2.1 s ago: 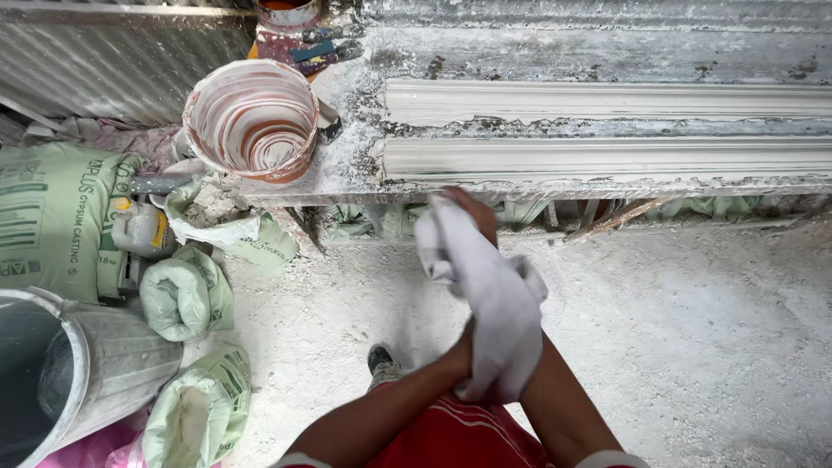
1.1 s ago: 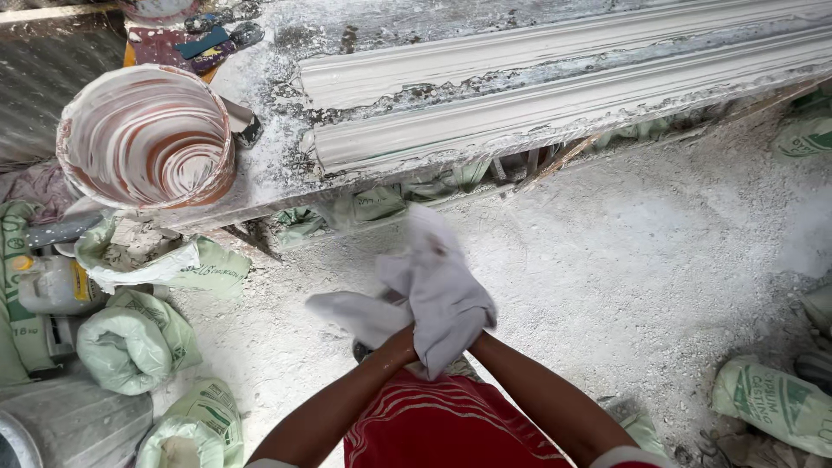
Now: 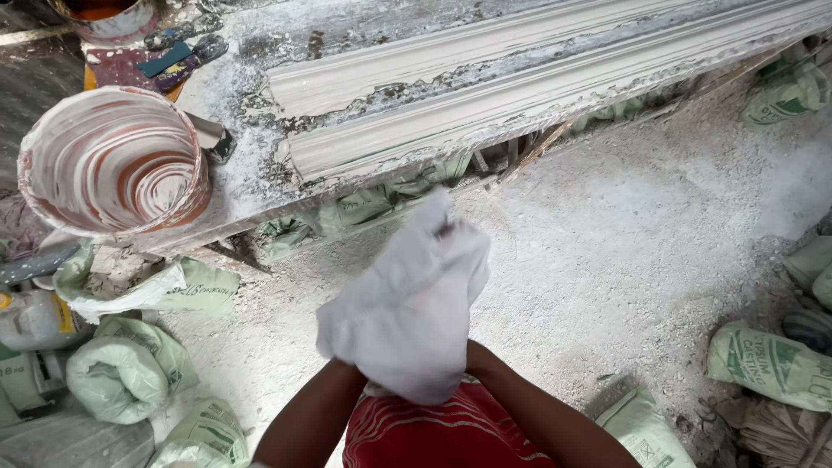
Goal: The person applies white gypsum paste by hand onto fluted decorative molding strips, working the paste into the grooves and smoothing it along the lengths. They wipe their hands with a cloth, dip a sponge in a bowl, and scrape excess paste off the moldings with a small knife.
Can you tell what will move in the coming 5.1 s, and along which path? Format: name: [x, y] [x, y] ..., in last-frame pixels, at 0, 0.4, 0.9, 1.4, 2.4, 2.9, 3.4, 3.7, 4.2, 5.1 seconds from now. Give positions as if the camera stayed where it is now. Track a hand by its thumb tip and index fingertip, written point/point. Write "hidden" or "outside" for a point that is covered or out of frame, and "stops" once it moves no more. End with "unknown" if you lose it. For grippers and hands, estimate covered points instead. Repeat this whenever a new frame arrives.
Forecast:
light gray cloth: [407, 306] [426, 278] [447, 245] [375, 290] [413, 20] outside outside outside hidden hidden
plaster-streaked orange bucket: [114, 162] [114, 162] [114, 162] [114, 162] [114, 162] [114, 162] [114, 162] [114, 162] [118, 187] [4, 188]
left hand: [442, 271]/[463, 257] [454, 256]/[461, 237] [462, 338]/[474, 301] [346, 171]/[362, 134] [403, 56]/outside unknown
right hand: [401, 347]/[389, 337] [409, 284]/[398, 271] [433, 218]/[416, 198] [336, 278]/[326, 259] outside [469, 31]/[448, 27] [438, 92]/[426, 95] [399, 103]/[389, 114] [261, 145]/[253, 145] [207, 133]/[208, 129]

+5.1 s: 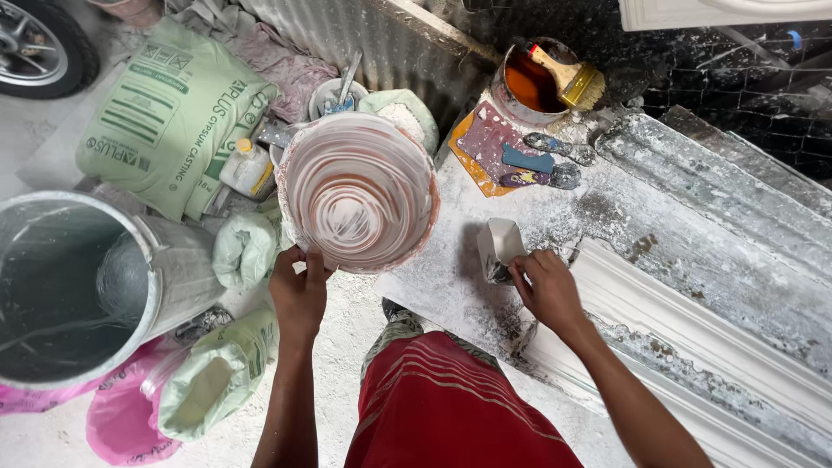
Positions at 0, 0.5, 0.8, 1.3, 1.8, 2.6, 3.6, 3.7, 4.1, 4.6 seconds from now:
plaster-streaked orange bucket: [358, 192] [424, 195] [409, 148] [398, 90] [409, 130] stops
small rectangular plastic scoop: [501, 248] [396, 192] [399, 163] [401, 120] [408, 147] stops
purple-handled putty knife: [539, 178] [539, 178] [539, 178] [539, 178] [548, 182] [439, 264] [408, 245] [403, 244] [435, 274] [540, 312]
left hand: [314, 248]/[315, 254] [356, 225]/[352, 231] [346, 180]/[347, 189] [382, 126]/[381, 132] [396, 161]/[375, 157] [433, 268]/[428, 235] [399, 259]/[389, 228] [405, 261]/[394, 232] [446, 298]/[435, 272] [501, 302]/[524, 285]
right hand: [512, 272]/[515, 268] [409, 227]/[415, 221] [411, 197]/[406, 190] [517, 263]/[514, 263] [502, 206]/[513, 198] [457, 285]/[454, 277] [417, 269]/[412, 238] [419, 270]/[412, 238] [451, 304]/[451, 273] [540, 338]/[545, 311]

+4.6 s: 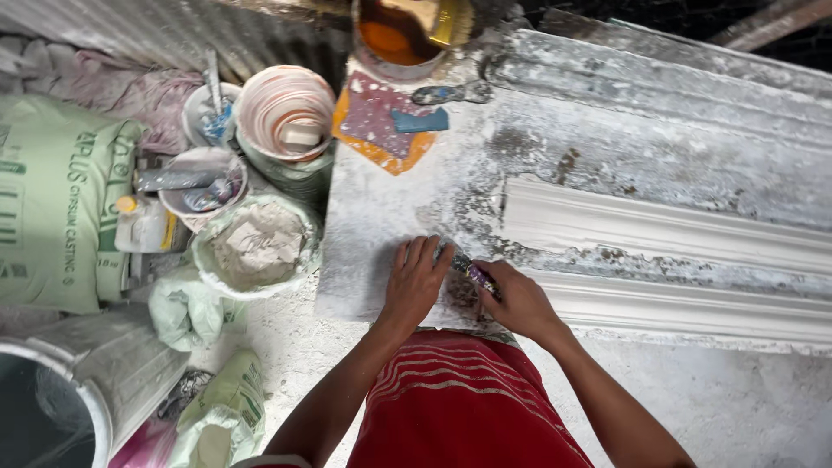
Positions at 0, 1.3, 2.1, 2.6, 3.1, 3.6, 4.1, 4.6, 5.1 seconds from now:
purple-handled putty knife: [469, 269] [539, 182] [616, 197] [530, 171] [401, 206] [375, 225] [555, 167] [554, 191] [591, 190]
left hand: [434, 269]/[450, 244] [494, 201]/[494, 199] [573, 207]/[570, 208] [505, 181]/[478, 167] [394, 200]/[388, 195] [392, 234]/[369, 216] [519, 186]/[524, 172] [527, 189]/[534, 186] [565, 189]/[567, 190]
right hand: [481, 292]/[478, 262] [527, 200]/[515, 194] [614, 210]/[597, 195] [522, 186]/[513, 169] [469, 250]/[457, 208] [542, 246]/[533, 231] [599, 287]/[598, 276] [597, 286]/[605, 275] [619, 290]/[624, 277]

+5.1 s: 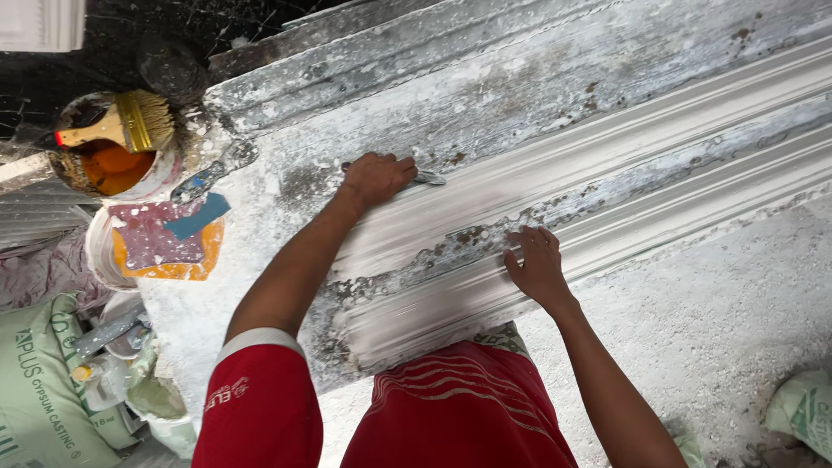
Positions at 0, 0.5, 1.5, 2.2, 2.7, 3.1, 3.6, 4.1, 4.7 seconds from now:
purple-handled putty knife: [411, 175] [414, 180] [530, 141] [554, 129] [612, 109] [663, 92] [662, 84] [753, 42] [759, 48]
left hand: [401, 179]/[410, 175] [404, 187]/[418, 173] [520, 147]/[521, 146] [547, 131]/[548, 130] [606, 116]/[604, 110] [660, 103]/[650, 97] [659, 94]/[655, 86] [757, 50]/[740, 49] [757, 55]/[746, 53]
right hand: [506, 253]/[509, 235] [593, 208]/[593, 191] [613, 199]/[618, 189] [613, 197]/[615, 191] [727, 162]/[723, 151] [741, 151]/[746, 143] [772, 142]/[764, 136] outside outside

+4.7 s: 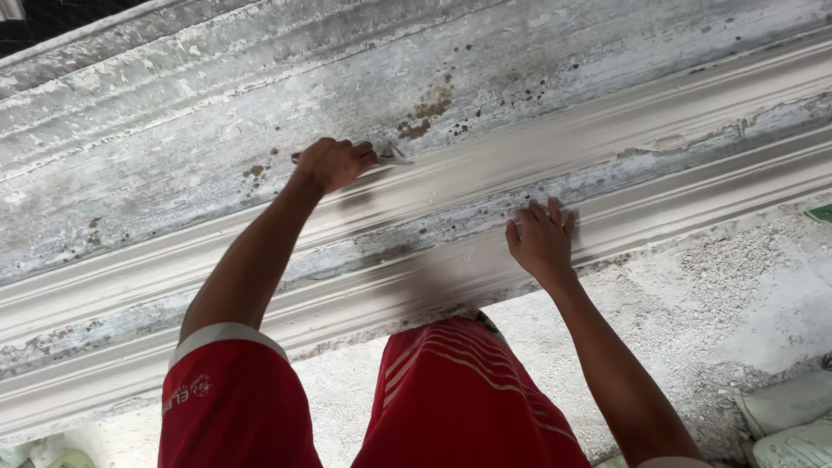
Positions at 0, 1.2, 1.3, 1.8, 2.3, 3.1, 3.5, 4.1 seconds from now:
purple-handled putty knife: [374, 157] [501, 125] [491, 130] [552, 104] [685, 67] [821, 6] [709, 14] [697, 4]
left hand: [366, 167]/[363, 161] [490, 137]/[495, 128] [485, 139]/[491, 128] [545, 114]/[553, 107] [670, 78]/[671, 73] [806, 14]/outside [724, 9]/[698, 13] [699, 25]/outside
right hand: [509, 224]/[518, 213] [620, 208]/[615, 194] [651, 196]/[647, 182] [687, 179]/[687, 164] [783, 152]/[780, 137] outside outside outside

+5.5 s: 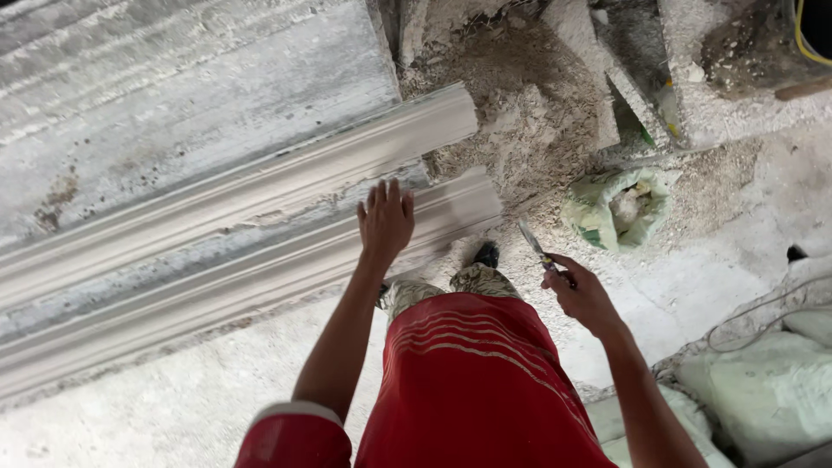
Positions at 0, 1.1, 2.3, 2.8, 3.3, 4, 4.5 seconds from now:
purple-handled putty knife: [541, 255] [515, 233] [525, 184] [497, 143] [496, 126] [484, 108] [487, 102]
right hand: [547, 275]/[543, 259] [521, 245]/[516, 234] [525, 193]/[515, 188] [500, 153]/[493, 149] [496, 134]/[492, 134] [486, 115]/[482, 116] [489, 106]/[483, 110]

